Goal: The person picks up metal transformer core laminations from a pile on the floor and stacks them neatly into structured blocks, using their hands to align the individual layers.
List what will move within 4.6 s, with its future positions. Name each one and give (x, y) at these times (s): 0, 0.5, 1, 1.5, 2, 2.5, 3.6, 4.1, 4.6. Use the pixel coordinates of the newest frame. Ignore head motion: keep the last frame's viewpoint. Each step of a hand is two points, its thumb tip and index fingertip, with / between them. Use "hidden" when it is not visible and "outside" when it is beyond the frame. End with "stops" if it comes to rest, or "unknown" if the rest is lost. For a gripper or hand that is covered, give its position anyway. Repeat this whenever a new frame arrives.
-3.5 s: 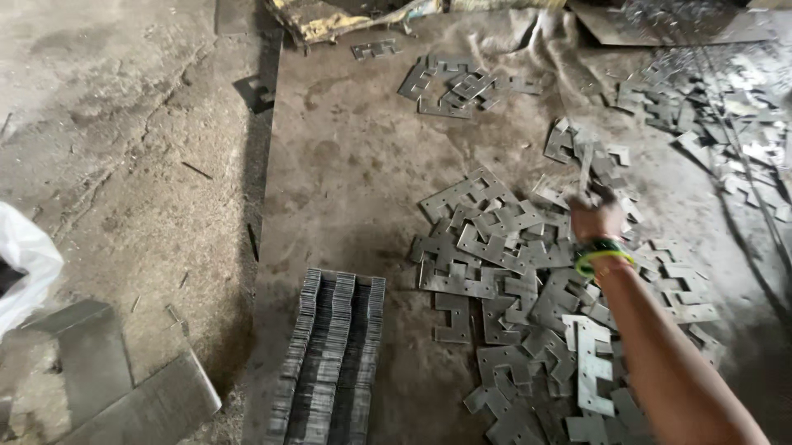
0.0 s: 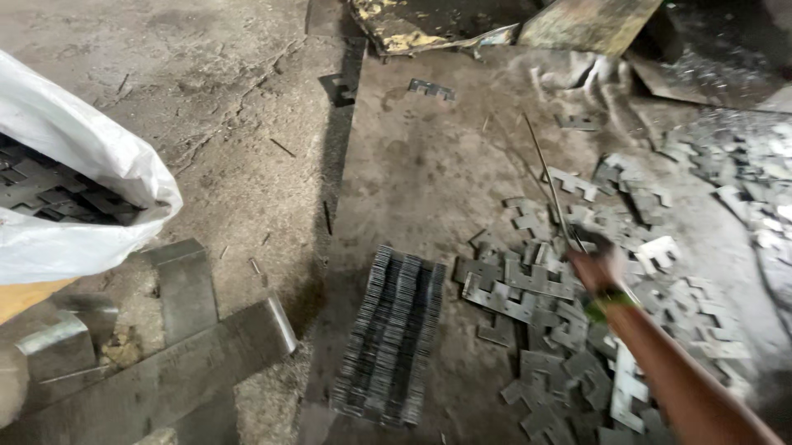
long bent wire fork: (548, 179) (445, 128) (566, 280) outside (683, 432) outside outside outside outside
dark notched metal lamination: (431, 89) (423, 88) (488, 226) hidden hidden hidden hidden hidden hidden
right hand: (564, 249)/(577, 228) (443, 153)/(441, 149) (657, 397)/(643, 360) outside outside outside outside outside outside

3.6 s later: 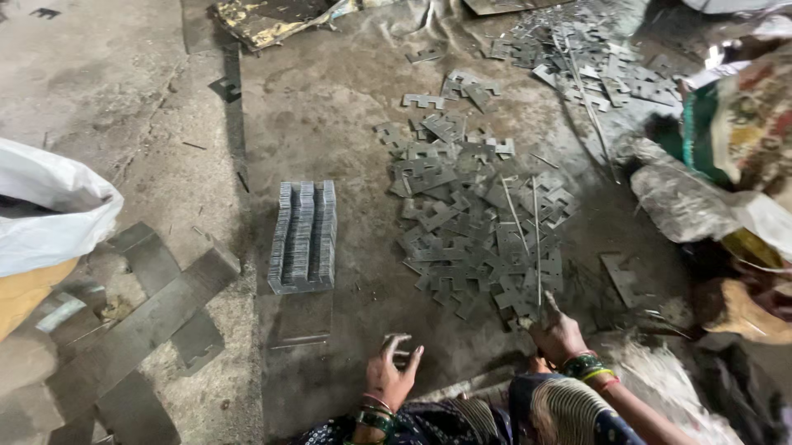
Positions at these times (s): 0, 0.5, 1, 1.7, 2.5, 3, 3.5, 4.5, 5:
long bent wire fork: (531, 241) (597, 235) (596, 217) stops
left hand: (420, 349)/(409, 338) (421, 351)/(409, 338) (414, 337)/(407, 331) (410, 336)/(404, 332) (455, 316)/(454, 313) (425, 302)/(440, 301) (433, 300)/(448, 310) (419, 301)/(443, 302) (409, 299)/(430, 298)
right hand: (529, 324)/(547, 292) (598, 302)/(620, 281) (609, 270)/(613, 255) (571, 268)/(592, 262) (572, 275)/(572, 268) (519, 263)/(527, 250) (502, 282)/(503, 256) (538, 310)/(511, 291) (495, 284)/(491, 261)

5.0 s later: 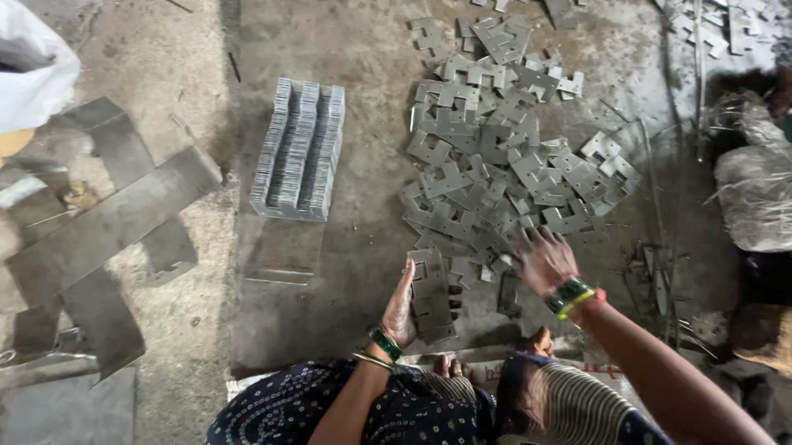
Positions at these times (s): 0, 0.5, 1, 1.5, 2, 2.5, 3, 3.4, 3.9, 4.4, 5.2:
bunch of notched metal laminations: (431, 294) (426, 293) (440, 290) (471, 280) (463, 291) (457, 285) (450, 308) (441, 296) (421, 289) (389, 289) (402, 286)
wide E-shaped metal lamination: (569, 219) (569, 219) (559, 218) (566, 225) (560, 228) (573, 104) stops
left hand: (406, 262)/(432, 261) (401, 264)/(432, 265) (400, 255)/(443, 262) (440, 249)/(437, 232) (436, 252)/(448, 255) (436, 273)/(448, 272) (437, 270)/(444, 274) (419, 263)/(434, 262) (395, 284)/(413, 255) (379, 274)/(383, 271) (375, 258)/(397, 263)
right hand: (512, 259)/(515, 231) (522, 292)/(523, 259) (567, 236)/(542, 208) (567, 250)/(561, 221) (551, 259)/(540, 229) (579, 255)/(559, 215) (548, 269)/(542, 236) (537, 328)/(525, 257) (519, 221)/(515, 194) (455, 188)/(443, 169) (427, 239)/(406, 208)

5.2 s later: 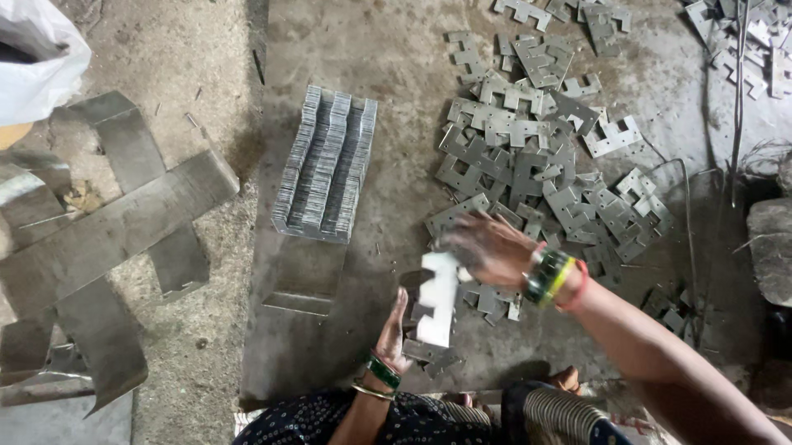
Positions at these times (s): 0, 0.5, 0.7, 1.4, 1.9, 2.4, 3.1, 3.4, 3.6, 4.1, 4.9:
bunch of notched metal laminations: (428, 321) (410, 316) (409, 322) (410, 320) (410, 314) (411, 319) (413, 327) (413, 322) stops
narrow E-shaped metal lamination: hidden hidden hidden hidden hidden (556, 242) (664, 121) stops
left hand: (403, 292)/(421, 293) (390, 296)/(400, 291) (396, 297)/(409, 290) (389, 294)/(400, 289) (412, 312)/(415, 304) (410, 308)/(428, 304) (404, 313)/(427, 299) (405, 308)/(426, 298) (408, 306)/(418, 295) (409, 310)/(421, 301) (405, 307)/(420, 302)
right hand: (464, 281)/(444, 245) (472, 242)/(449, 225) (472, 280)/(441, 265) (475, 297)/(455, 273) (499, 237)/(485, 222) (525, 256)/(568, 233) (488, 306)/(501, 271) (487, 321)/(497, 277) (487, 325)/(486, 291) (485, 319)/(494, 278) (497, 236)/(521, 225)

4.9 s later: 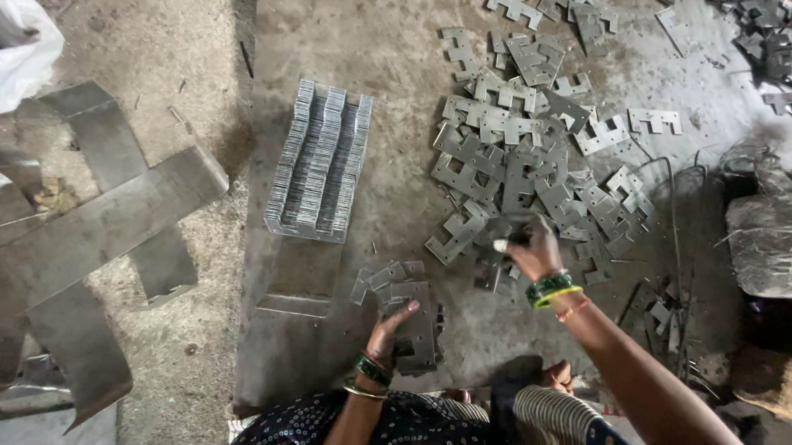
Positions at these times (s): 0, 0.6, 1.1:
right hand: (496, 234)/(519, 223) (447, 270)/(453, 232) (457, 278)/(462, 238)

